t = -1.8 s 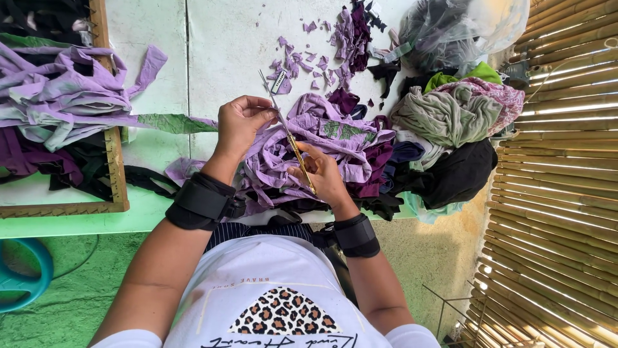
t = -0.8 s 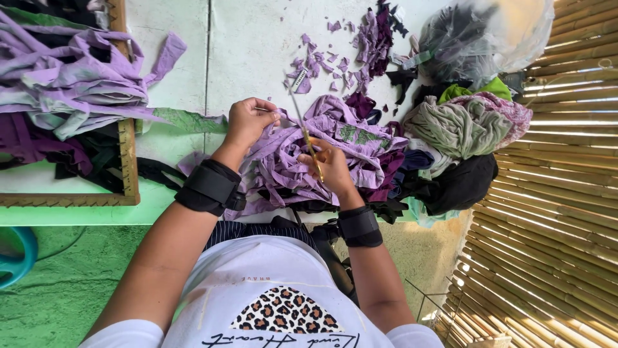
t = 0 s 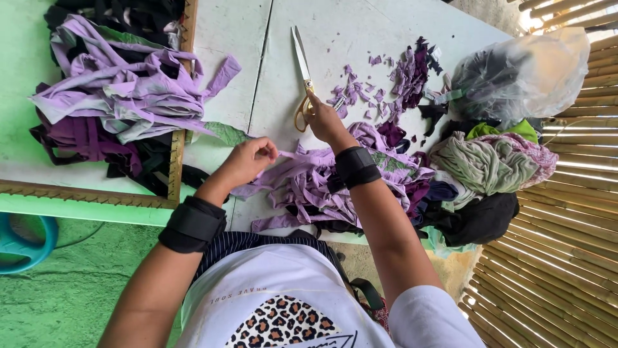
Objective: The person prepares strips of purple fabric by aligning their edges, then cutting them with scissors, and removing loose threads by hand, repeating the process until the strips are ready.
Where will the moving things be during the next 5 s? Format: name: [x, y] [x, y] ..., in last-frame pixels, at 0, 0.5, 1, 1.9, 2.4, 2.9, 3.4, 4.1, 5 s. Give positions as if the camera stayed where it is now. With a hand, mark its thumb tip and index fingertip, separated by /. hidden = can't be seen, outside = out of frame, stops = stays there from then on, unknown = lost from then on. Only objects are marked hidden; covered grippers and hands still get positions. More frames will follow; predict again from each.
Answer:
long light purple fabric strip: [282, 154] [230, 84] [240, 112] [214, 100] [245, 109] [259, 116] [274, 125] [279, 129] [255, 117]
left hand: [271, 158]/[273, 155] [132, 62]/[124, 39] [124, 87]/[96, 56] [157, 100]/[161, 107] [204, 124]/[190, 105] [298, 143]/[305, 118] [283, 122]/[280, 132] [291, 133]/[286, 133] [243, 86]/[240, 91]
right hand: [305, 114]/[310, 87] [319, 155]/[321, 155] [352, 156]/[349, 162] [367, 164]/[370, 175] [310, 135]/[319, 129] [303, 137]/[302, 133] [354, 141]/[360, 138] [358, 135]/[362, 133] [274, 179]/[266, 171]

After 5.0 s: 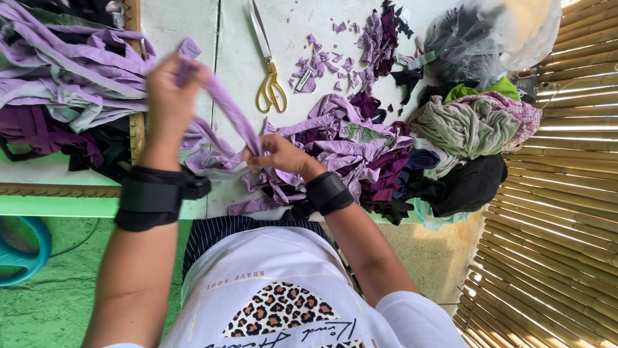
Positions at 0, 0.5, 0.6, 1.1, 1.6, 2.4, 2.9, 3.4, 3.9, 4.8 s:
long light purple fabric strip: [224, 102] [239, 104] [254, 105] [275, 123] [249, 111] [276, 115] [283, 109] [285, 107] [285, 113] [280, 111]
left hand: [208, 70]/[205, 75] [86, 46]/[82, 53] [121, 55]/[115, 60] [258, 112]/[257, 114] [240, 102]/[241, 107] [272, 121]/[271, 109] [279, 110]/[278, 109] [281, 109]/[279, 107] [280, 112]/[279, 108] [275, 108]/[275, 107]
right hand: [253, 165]/[245, 157] [401, 159]/[395, 151] [433, 156]/[425, 149] [306, 129]/[303, 116] [257, 116]/[255, 102] [289, 100]/[287, 102] [290, 106]/[287, 106] [288, 111]/[286, 106] [289, 112]/[291, 112] [284, 125]/[286, 106]

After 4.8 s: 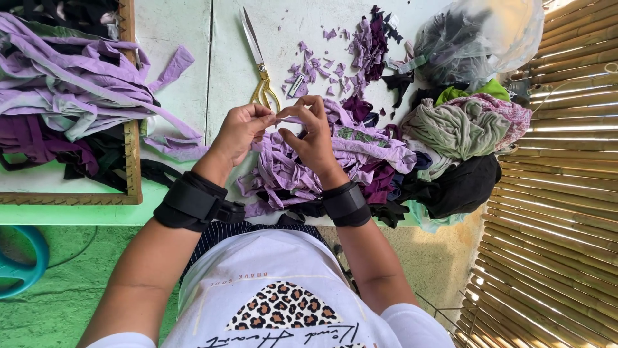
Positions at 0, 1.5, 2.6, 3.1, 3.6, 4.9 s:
long light purple fabric strip: [277, 119] [284, 130] [280, 124] [284, 123] stops
left hand: [273, 116]/[272, 115] [284, 133]/[285, 124] [278, 126]/[277, 124] [281, 122]/[279, 118] [277, 121]/[282, 125] [283, 126]/[278, 126]
right hand: [282, 133]/[283, 114] [289, 132]/[289, 129] [285, 128]/[283, 122] [287, 124]/[290, 121] [290, 127]/[288, 121] [290, 132]/[290, 125]

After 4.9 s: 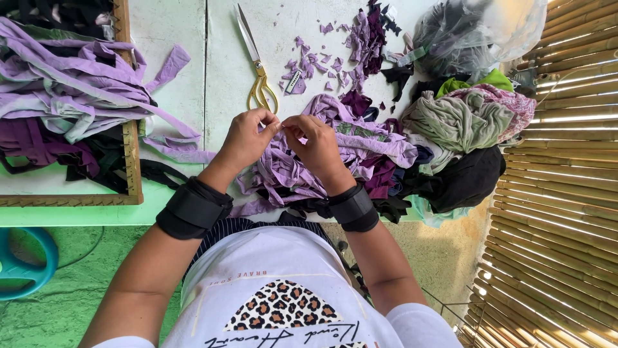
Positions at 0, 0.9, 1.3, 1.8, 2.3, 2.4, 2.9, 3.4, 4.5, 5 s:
long light purple fabric strip: [280, 126] [288, 133] [289, 129] [287, 127] [287, 128] [288, 129] [292, 123] [280, 156] [276, 154] [253, 160]
left hand: [281, 123]/[276, 124] [286, 133]/[284, 132] [284, 129]/[280, 132] [287, 126]/[284, 123] [285, 126]/[281, 120] [285, 125]/[280, 119] [289, 138]/[285, 131] [283, 156]/[271, 156] [276, 157]/[273, 159] [247, 158]/[243, 165]
right hand: [287, 130]/[287, 123] [291, 133]/[294, 125] [299, 132]/[299, 122] [292, 128]/[296, 122] [292, 128]/[295, 123] [293, 127]/[296, 123] [298, 132]/[290, 120] [283, 161]/[284, 162] [275, 164]/[283, 156] [259, 158]/[276, 163]

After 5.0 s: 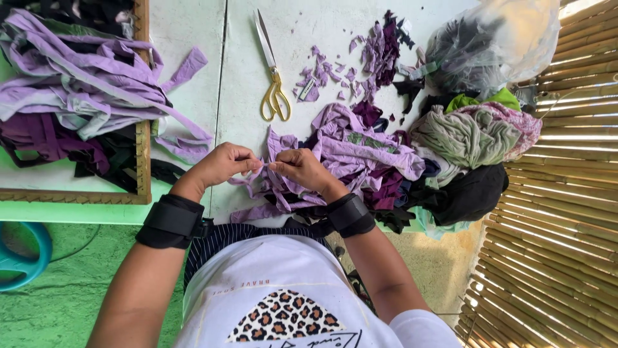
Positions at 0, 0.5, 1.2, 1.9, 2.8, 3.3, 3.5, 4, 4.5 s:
gold-handled scissors: [274, 73] [277, 74] [336, 117] [350, 104] [332, 141] [346, 128] [342, 111] [330, 99] [327, 143]
long light purple fabric strip: [265, 166] [231, 155] [283, 109] [309, 135] [312, 119] [280, 125] [301, 132] [303, 127] [301, 119]
left hand: [258, 164]/[254, 170] [217, 156]/[209, 154] [279, 106]/[279, 102] [308, 132]/[309, 128] [309, 118]/[309, 113] [285, 112]/[288, 107] [297, 121]/[309, 109] [300, 125]/[302, 118] [299, 113]/[298, 109]
right hand: [271, 165]/[287, 170] [272, 110]/[282, 97] [326, 140]/[341, 109] [326, 134]/[343, 105] [321, 177]/[325, 146] [328, 156]/[334, 134] [316, 139]/[329, 112] [306, 129]/[327, 100] [308, 174]/[321, 143]

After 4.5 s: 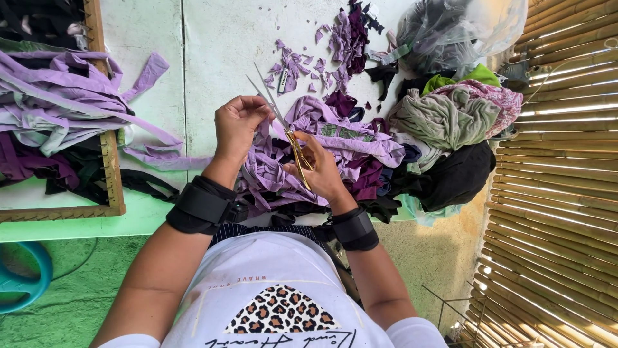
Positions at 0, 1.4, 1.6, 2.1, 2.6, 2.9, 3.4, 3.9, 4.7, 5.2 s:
gold-handled scissors: [289, 133] [253, 74] [248, 75] stops
long light purple fabric strip: [270, 114] [204, 125] [223, 114] [161, 106] [167, 128] [228, 96] [184, 123] [146, 139] [184, 150] [192, 161]
left hand: [268, 108]/[265, 104] [178, 133]/[184, 133] [197, 122]/[207, 120] [40, 95]/[23, 77] [88, 114]/[54, 92] [263, 149]/[273, 106] [52, 94]/[63, 85] [12, 160]/outside [267, 139]/[264, 150] [247, 212]/[250, 212]
right hand: [282, 169]/[294, 135] [267, 111]/[264, 79] [259, 113]/[248, 87] [321, 141]/[322, 148] [319, 140]/[322, 140] [265, 142]/[263, 140] [299, 149]/[304, 161] [258, 141]/[248, 133] [282, 141]/[281, 136] [273, 198]/[258, 200]

